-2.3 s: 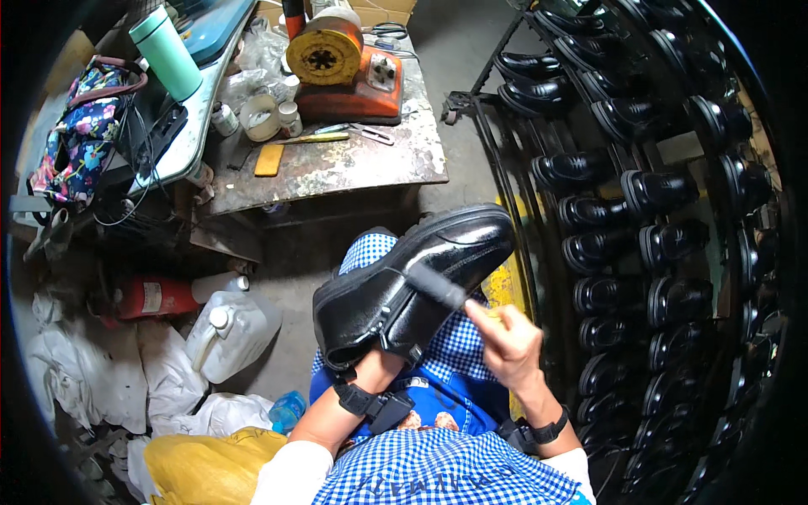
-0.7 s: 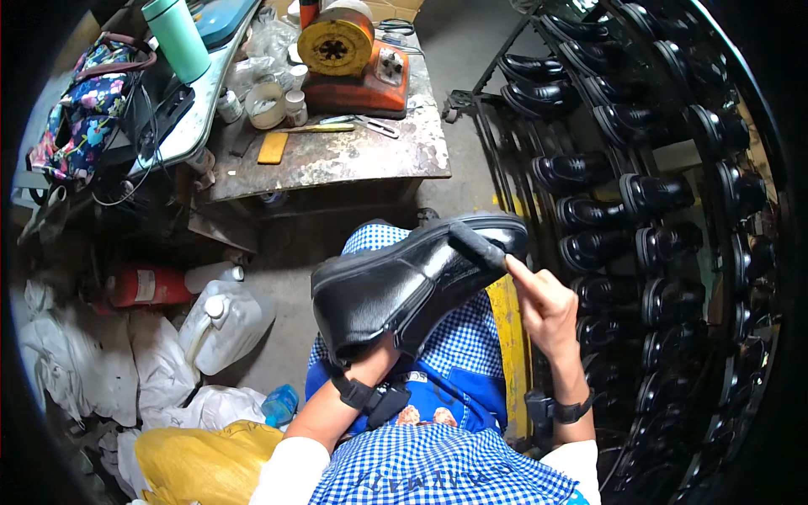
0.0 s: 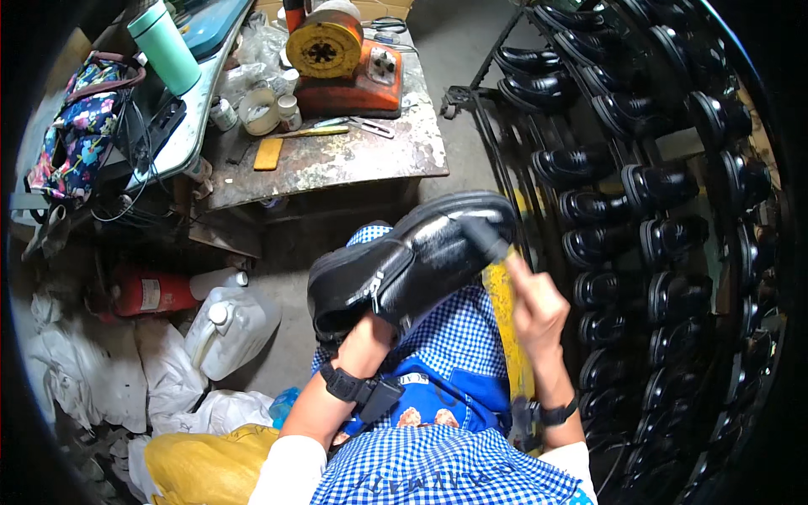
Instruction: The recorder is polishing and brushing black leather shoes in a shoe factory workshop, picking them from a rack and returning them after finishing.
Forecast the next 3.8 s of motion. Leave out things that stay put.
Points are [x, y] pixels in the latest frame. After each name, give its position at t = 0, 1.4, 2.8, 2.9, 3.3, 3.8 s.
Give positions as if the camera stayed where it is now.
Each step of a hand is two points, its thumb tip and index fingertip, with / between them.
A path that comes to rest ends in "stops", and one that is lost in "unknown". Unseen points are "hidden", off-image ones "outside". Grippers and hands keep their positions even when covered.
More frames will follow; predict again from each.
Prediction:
polishing brush with yellow handle: [492, 244] [454, 253] [547, 198] [557, 201] [467, 239] [512, 221]
black leather shoe: [407, 268] hidden hidden hidden [401, 242] [405, 260]
right hand: [528, 289]/[514, 260] [495, 292]/[481, 269] [561, 242]/[564, 214] [566, 244]/[573, 219] [500, 269]/[487, 243] [525, 279]/[525, 246]

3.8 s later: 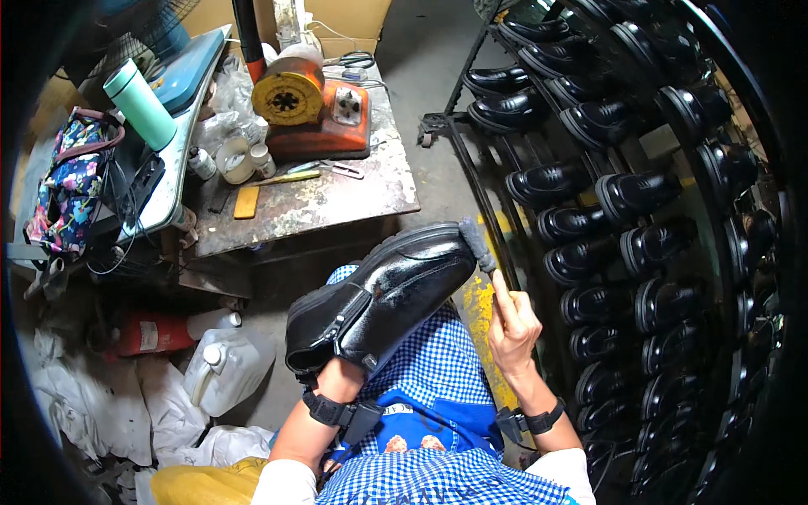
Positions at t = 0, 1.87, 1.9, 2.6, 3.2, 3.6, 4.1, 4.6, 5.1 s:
polishing brush with yellow handle: [481, 252] [502, 239] [496, 249] [433, 261] [439, 288] [444, 284] [409, 311] [564, 287] [499, 298]
black leather shoe: [379, 299] [366, 312] [365, 314] [331, 366] [342, 342] [355, 341] [349, 325] [344, 276] [425, 256]
left hand: [390, 296]/[391, 274] [391, 293]/[402, 262] [392, 296]/[401, 264] [317, 400]/[319, 361] [375, 376]/[382, 383] [398, 398]/[402, 375] [347, 343]/[350, 322] [371, 357]/[370, 344] [453, 314]/[450, 298]
right hand: [500, 308]/[496, 277] [494, 280]/[508, 252] [483, 284]/[496, 255] [426, 291]/[426, 282] [407, 338]/[399, 341] [409, 330]/[401, 336] [385, 357]/[397, 373] [518, 303]/[520, 283] [479, 340]/[487, 289]

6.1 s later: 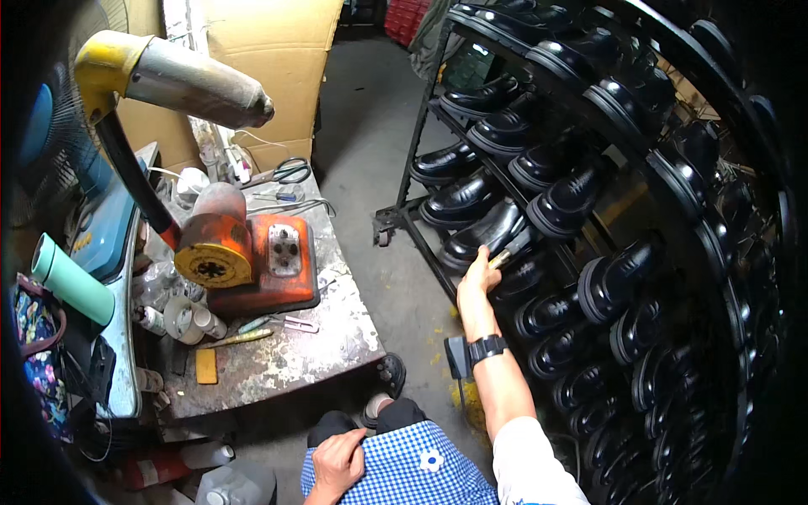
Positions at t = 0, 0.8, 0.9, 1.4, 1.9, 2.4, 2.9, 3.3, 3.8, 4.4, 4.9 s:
polishing brush with yellow handle: [510, 250] [461, 217] [462, 215] [475, 219] [480, 335] [500, 398] [493, 352] [480, 242] [466, 204] [485, 248] [457, 273]
black leather shoe: [460, 199] [460, 199] [457, 198] [455, 199] [430, 299] [410, 367] [438, 320] [449, 215] [459, 191] [465, 196] [465, 196]
left hand: [357, 444]/[362, 433] [357, 446]/[363, 432] [357, 445]/[363, 432] [359, 445]/[365, 431] [354, 433]/[360, 423] [404, 431]/[365, 388] [378, 444]/[350, 408] [345, 438]/[343, 420] [345, 423]/[349, 408] [345, 423]/[354, 415] [350, 436]/[359, 429]
right hand: [482, 245]/[479, 262] [436, 219]/[440, 237] [441, 207]/[440, 228] [446, 210]/[444, 222] [456, 366]/[453, 374] [453, 444]/[451, 414] [448, 379]/[460, 392] [444, 253]/[454, 273] [452, 197]/[442, 212] [513, 257]/[510, 256] [484, 280]/[483, 276]

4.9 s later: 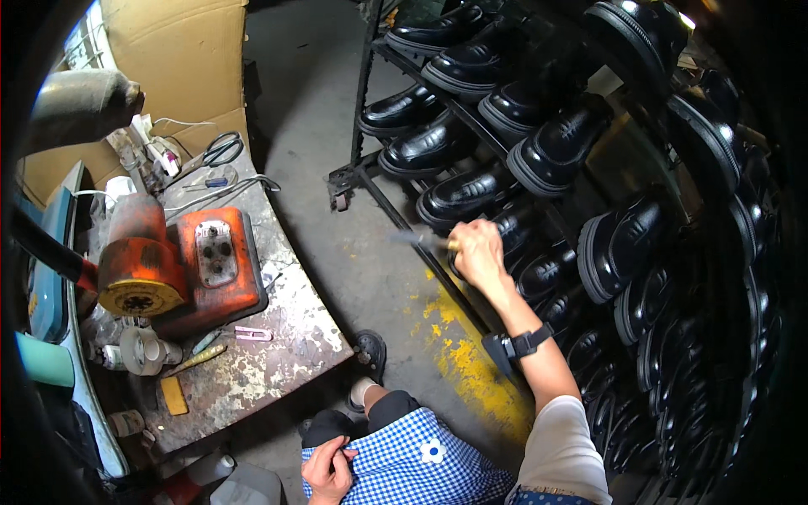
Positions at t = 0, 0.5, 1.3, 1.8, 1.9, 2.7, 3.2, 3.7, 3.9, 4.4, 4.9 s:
polishing brush with yellow handle: [425, 240] [437, 231] [429, 267] [438, 254] [462, 236] [451, 233] [428, 213] [432, 221] [431, 212] [462, 226] [444, 234]
right hand: [459, 245]/[457, 242] [421, 259]/[430, 261] [448, 272]/[442, 272] [445, 267]/[438, 259] [458, 254]/[462, 237] [449, 254]/[453, 235] [441, 255]/[437, 224] [446, 270]/[442, 232] [440, 264]/[442, 227] [449, 253]/[460, 235] [434, 259]/[444, 240]

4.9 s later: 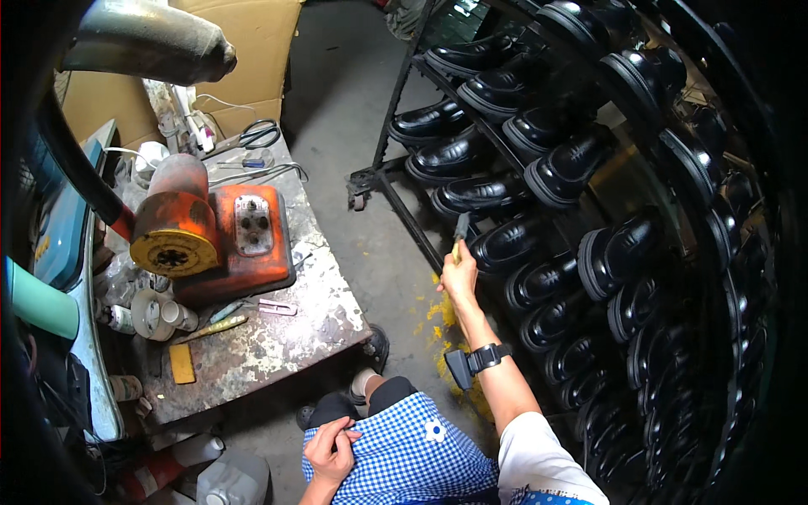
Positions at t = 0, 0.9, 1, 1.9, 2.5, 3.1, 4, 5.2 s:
polishing brush with yellow handle: [460, 236] [436, 247] [437, 246] [426, 333] [385, 406] [266, 379] [151, 339] [151, 339]
black leather shoe: [449, 155] [449, 155] [449, 155] [449, 155] [449, 155] [449, 155] [449, 155] [470, 172]
left hand: [338, 430]/[346, 420] [338, 429]/[348, 420] [338, 429]/[348, 420] [327, 394]/[324, 375] [334, 380]/[341, 384] [246, 426]/[255, 437] [270, 447]/[284, 449] [323, 394]/[319, 379]
right hand: [448, 258]/[457, 243] [440, 264]/[445, 247] [435, 269]/[439, 253] [461, 351]/[437, 333] [442, 403]/[412, 395] [326, 399]/[300, 374] [206, 378]/[189, 358] [444, 207]/[444, 175]

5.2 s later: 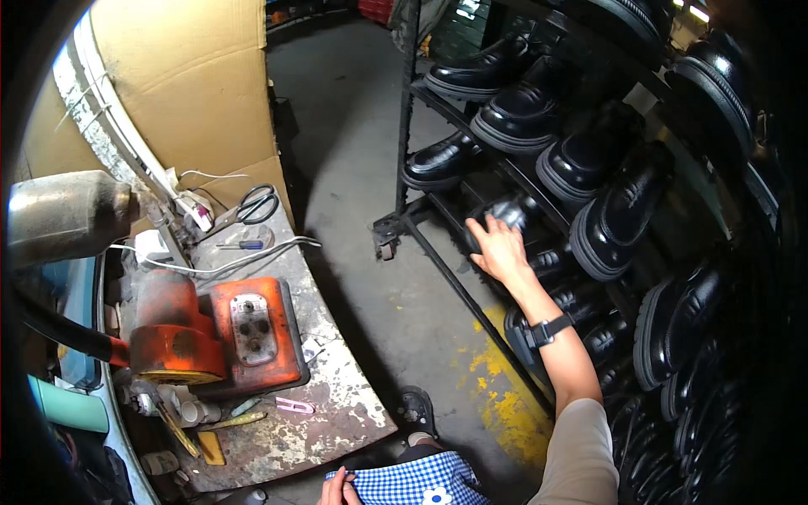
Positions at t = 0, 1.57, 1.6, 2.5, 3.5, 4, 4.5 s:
black leather shoe: [443, 160] [399, 291] [394, 290] [444, 174] [468, 196] stops
left hand: [347, 483]/[343, 468] [352, 492]/[354, 480] [351, 494]/[354, 481] [348, 484]/[350, 473] [362, 497]/[369, 487] [350, 495]/[355, 485] [341, 483]/[344, 474]
right hand: [477, 261]/[473, 223] [436, 338]/[441, 299] [434, 338]/[448, 295] [430, 193]/[435, 195] [686, 449]/[664, 446] unknown

